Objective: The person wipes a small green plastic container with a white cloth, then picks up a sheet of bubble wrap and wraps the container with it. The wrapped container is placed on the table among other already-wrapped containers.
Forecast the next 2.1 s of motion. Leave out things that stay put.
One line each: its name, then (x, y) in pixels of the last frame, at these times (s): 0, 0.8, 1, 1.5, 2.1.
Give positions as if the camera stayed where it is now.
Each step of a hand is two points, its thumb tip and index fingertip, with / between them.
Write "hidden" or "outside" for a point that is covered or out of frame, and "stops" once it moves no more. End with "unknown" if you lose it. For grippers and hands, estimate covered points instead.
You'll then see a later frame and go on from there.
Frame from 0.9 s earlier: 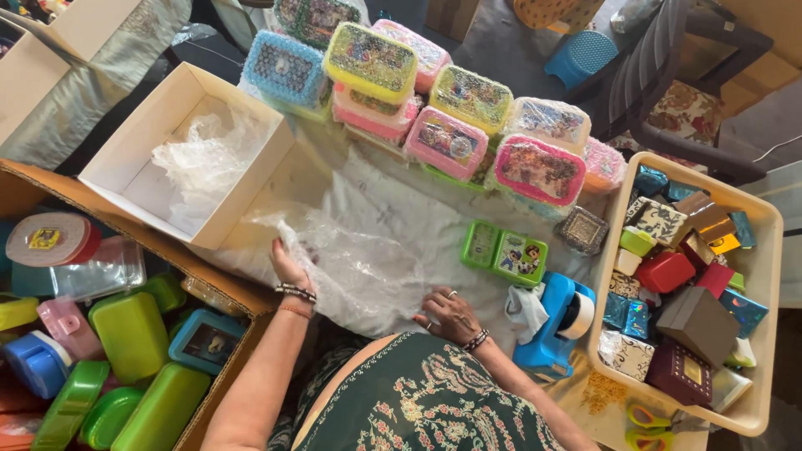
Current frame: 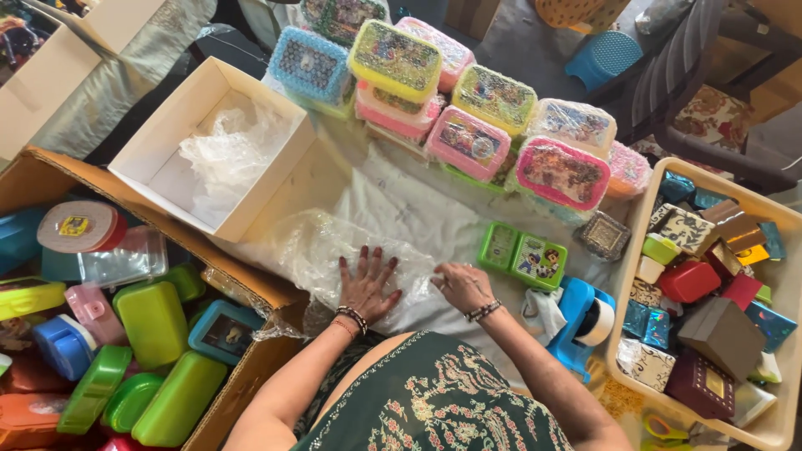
clear bubble wrap sheet: (351, 266) (363, 251) (370, 248) (360, 241) (370, 240)
left hand: (399, 293)/(393, 258) (410, 282)/(404, 245) (408, 283)/(402, 252) (402, 289)/(393, 256) (406, 294)/(403, 251)
right hand: (434, 282)/(438, 275) (455, 267)/(458, 259) (434, 289)/(435, 286) (414, 258)/(415, 254) (414, 258)/(414, 232)

